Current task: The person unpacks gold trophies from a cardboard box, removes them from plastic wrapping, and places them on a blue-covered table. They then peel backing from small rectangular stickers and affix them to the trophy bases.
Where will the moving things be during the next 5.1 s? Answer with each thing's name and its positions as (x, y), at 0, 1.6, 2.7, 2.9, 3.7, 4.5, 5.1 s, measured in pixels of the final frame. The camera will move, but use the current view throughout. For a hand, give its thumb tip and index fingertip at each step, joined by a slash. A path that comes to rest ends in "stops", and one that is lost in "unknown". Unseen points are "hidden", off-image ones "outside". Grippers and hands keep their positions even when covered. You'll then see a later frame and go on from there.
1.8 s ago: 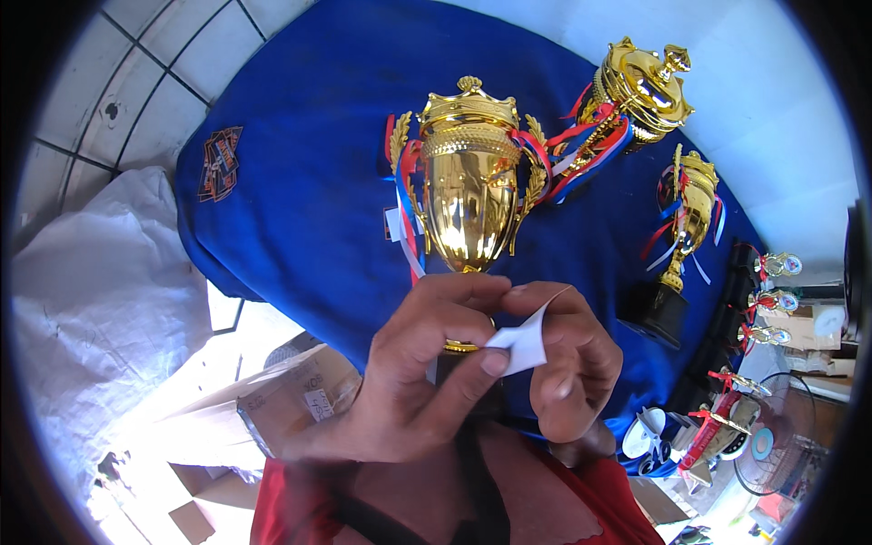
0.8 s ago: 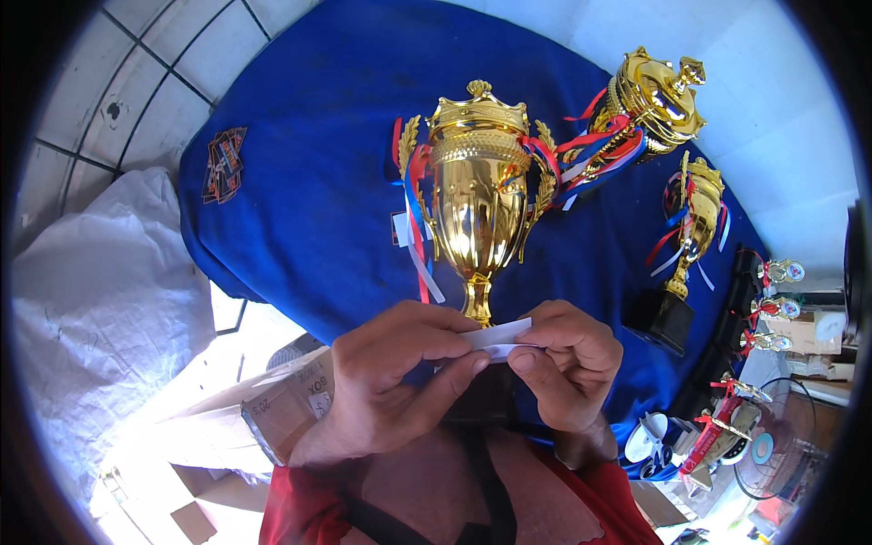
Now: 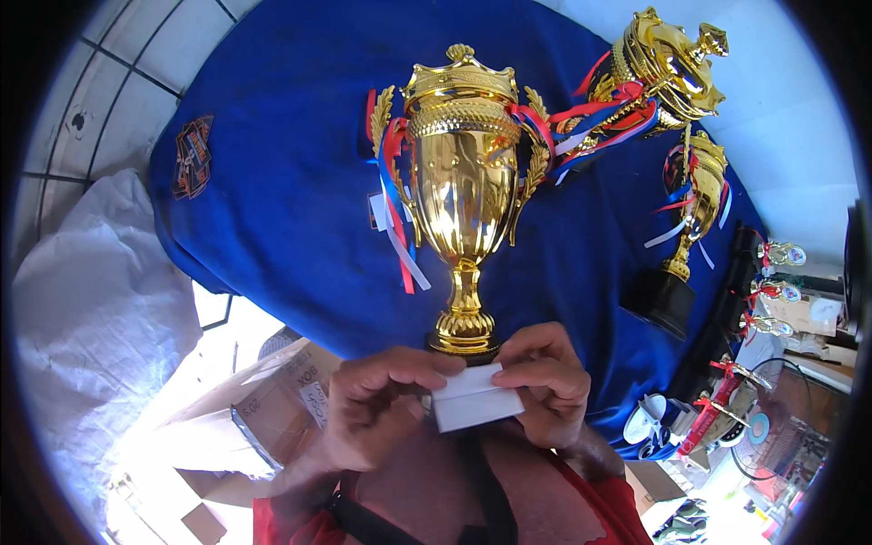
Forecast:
small Champion Billiards sticker: (474, 398) (480, 385) (458, 385) stops
stack of black and orange award stickers: (192, 157) (207, 146) (469, 230) (497, 220) (497, 216) (504, 208) (450, 203)
left hand: (428, 395)/(444, 386) (210, 146)/(213, 138) (475, 242)/(504, 211) (491, 247)/(513, 210) (499, 215)/(511, 217) (509, 238)/(518, 191) (438, 191)/(470, 173)
right hand: (507, 383)/(497, 373) (508, 383)/(518, 374) (545, 247)/(527, 217) (539, 249)/(525, 217) (551, 243)/(540, 202) (524, 235)/(521, 198) (526, 233)/(506, 192)

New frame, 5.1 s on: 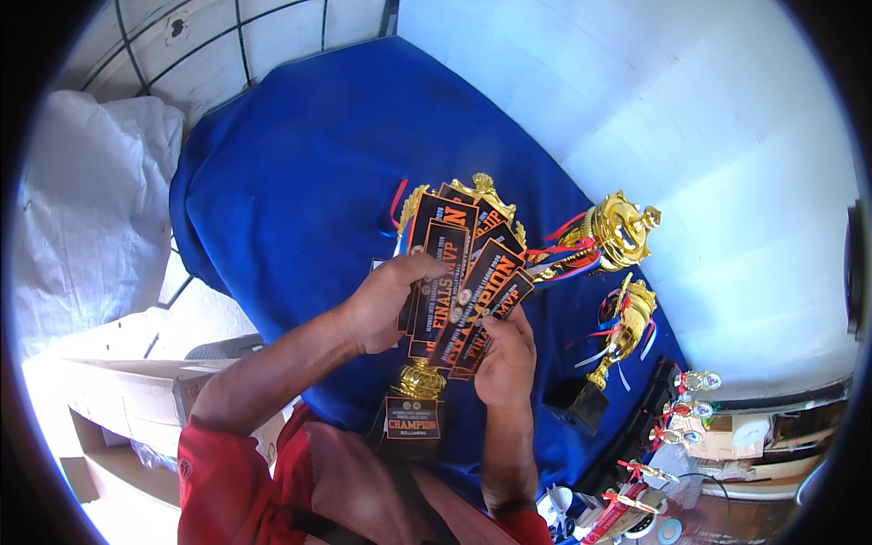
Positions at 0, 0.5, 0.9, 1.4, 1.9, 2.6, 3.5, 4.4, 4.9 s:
stack of black and orange award stickers: (461, 279) (445, 267) (452, 285) (449, 282) (451, 287) (450, 287) (458, 293) (446, 282) (459, 297)
left hand: (446, 272)/(467, 268) (446, 279)/(464, 280) (451, 303)/(471, 295) (449, 280)/(463, 273) (461, 287)/(470, 274) (466, 286)/(477, 268) (469, 289)/(474, 272) (445, 279)/(466, 279) (436, 277)/(455, 282)
right hand: (491, 320)/(484, 289) (538, 335)/(526, 327) (531, 322)/(521, 309) (497, 334)/(487, 297) (508, 340)/(496, 311) (508, 351)/(499, 324) (504, 352)/(498, 322) (553, 350)/(544, 341) (528, 344)/(519, 313)

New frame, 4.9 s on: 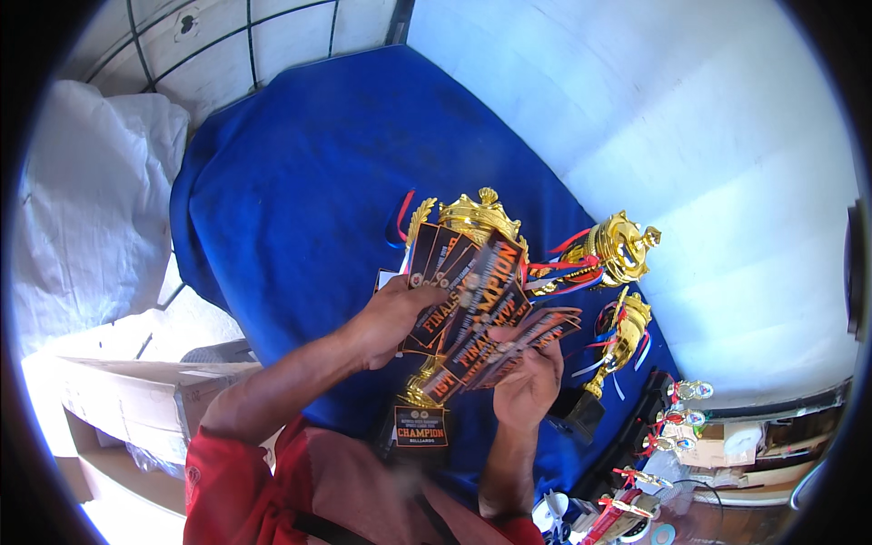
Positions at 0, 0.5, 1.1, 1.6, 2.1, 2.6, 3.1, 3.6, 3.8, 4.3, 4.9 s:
small Champion Billiards sticker: (421, 428) (421, 428) (421, 428) (421, 428) (421, 428) (420, 428) (415, 429) (417, 437) (420, 449) stops
stack of black and orange award stickers: (470, 311) (461, 302) (310, 229) (306, 235) (306, 235) (291, 228) stops
left hand: (444, 290)/(462, 295) (452, 319)/(462, 305) (289, 244)/(281, 220) (419, 409)/(422, 367) (439, 363)/(446, 325) (268, 233)/(257, 214) (393, 428)/(386, 404) (392, 443)/(381, 439) (393, 455)/(383, 448) (389, 450)/(381, 448) (396, 440)/(389, 446)
right hand: (532, 355)/(524, 326) (489, 330)/(485, 299) (527, 351)/(528, 332) (522, 372)/(524, 356) (474, 375)/(487, 355) (430, 445)/(458, 413) (424, 437)/(444, 413) (440, 433)/(448, 426) (439, 452)/(452, 437) (438, 458)/(447, 454) (443, 447)/(451, 444)

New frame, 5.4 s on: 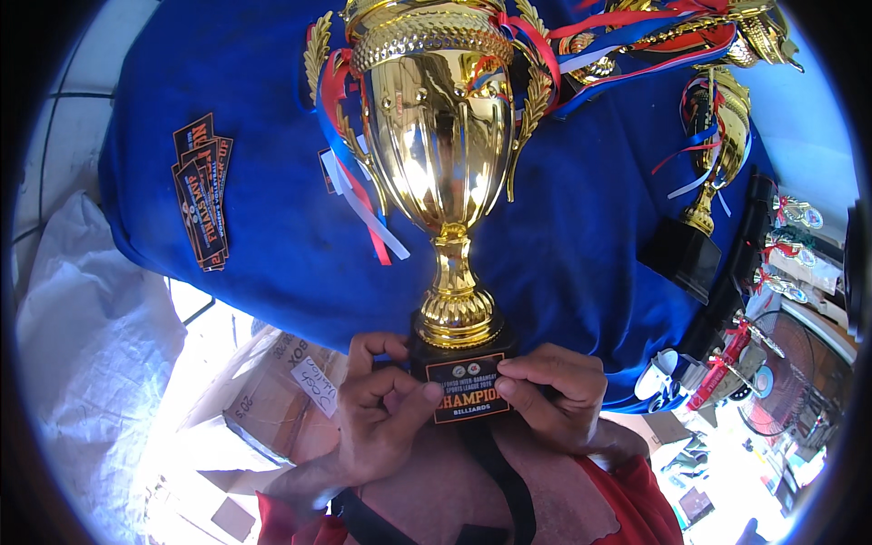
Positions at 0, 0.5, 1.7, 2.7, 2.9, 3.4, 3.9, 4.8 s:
left hand: (438, 391)/(428, 400) (438, 389)/(425, 402) (437, 387)/(423, 401) (439, 390)/(425, 401) (439, 389)/(425, 402) (439, 387)/(422, 402) (440, 388)/(423, 401) (468, 399)/(457, 370)

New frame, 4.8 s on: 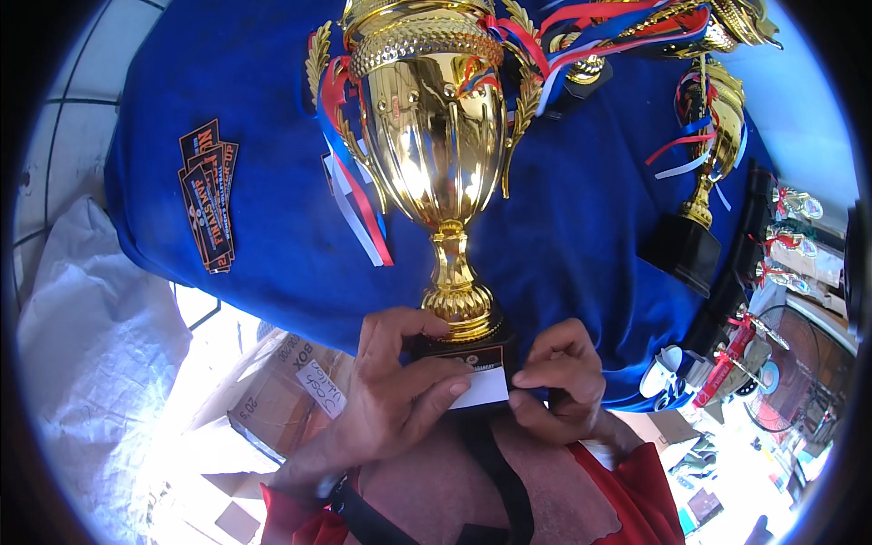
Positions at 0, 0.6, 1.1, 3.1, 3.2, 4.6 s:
large gold trophy with ribbons: (439, 166) (439, 166) (439, 166) (456, 319) (479, 313) hidden
small Champion Billiards sticker: (473, 373) (466, 375) (463, 374) (528, 478) (547, 487) (735, 143)
white sticker backing paper: (481, 388) (549, 324) (501, 291) hidden hidden hidden
left hand: (469, 394)/(459, 366) (459, 424)/(466, 378) (456, 383)/(433, 331) (315, 503)/(264, 476) (317, 505)/(263, 474) (644, 273)/(622, 203)
right hand: (513, 385)/(515, 371) (566, 359)/(581, 347) (484, 374)/(494, 326) (463, 408)/(457, 375) (477, 424)/(470, 390) (763, 158)/(765, 159)

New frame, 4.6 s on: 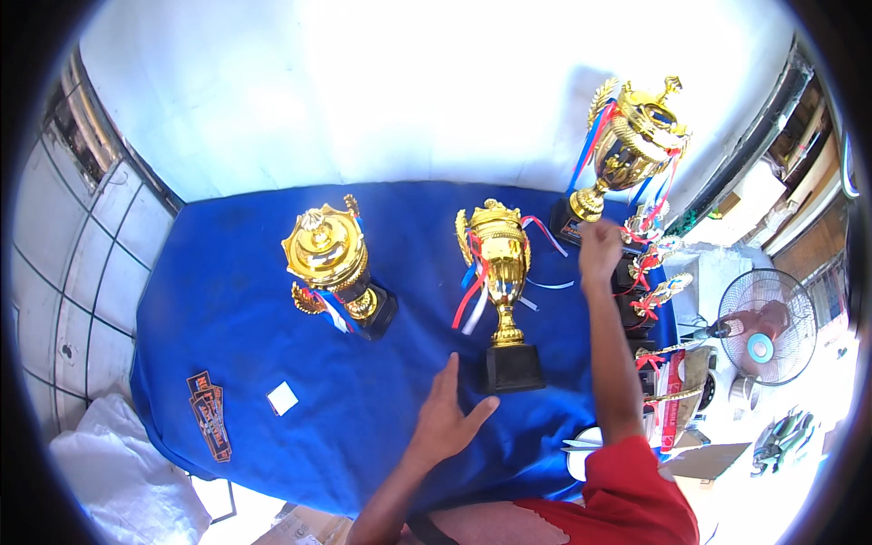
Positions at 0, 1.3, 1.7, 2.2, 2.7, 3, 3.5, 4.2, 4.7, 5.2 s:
large gold trophy with ribbons: (623, 161) (601, 174) stops
small Champion Billiards sticker: (572, 229) (562, 244) stops
smaller gold trophy with ribbons: (503, 283) (400, 417) (434, 404) (420, 411) stops
small 1st Runner-Up sticker: (281, 399) (281, 399) (283, 384) (323, 414) (362, 451) (370, 463) (340, 456) (343, 459) (315, 469) (278, 405)
small 2nd Runner-Up sticker: (282, 398) (282, 398) (284, 382) (330, 417) (374, 450) (374, 453) (391, 427) (414, 456) (398, 478) (338, 484)
left hand: (490, 399)/(454, 362) (394, 486)/(376, 464) (285, 395)/(278, 380) (311, 422)/(323, 417) (345, 456)/(356, 444) (350, 460)/(344, 443) (330, 469)/(315, 448) (330, 471)/(319, 452) (306, 479)/(301, 477) (348, 495)/(330, 486)
right hand: (585, 224)/(592, 221) (407, 419)/(404, 388) (438, 405)/(441, 383) (427, 456)/(423, 436) (389, 464)/(373, 443) (395, 459)/(374, 441) (410, 421)/(388, 419) (416, 439)/(396, 440) (398, 461)/(382, 448) (341, 464)/(328, 452)

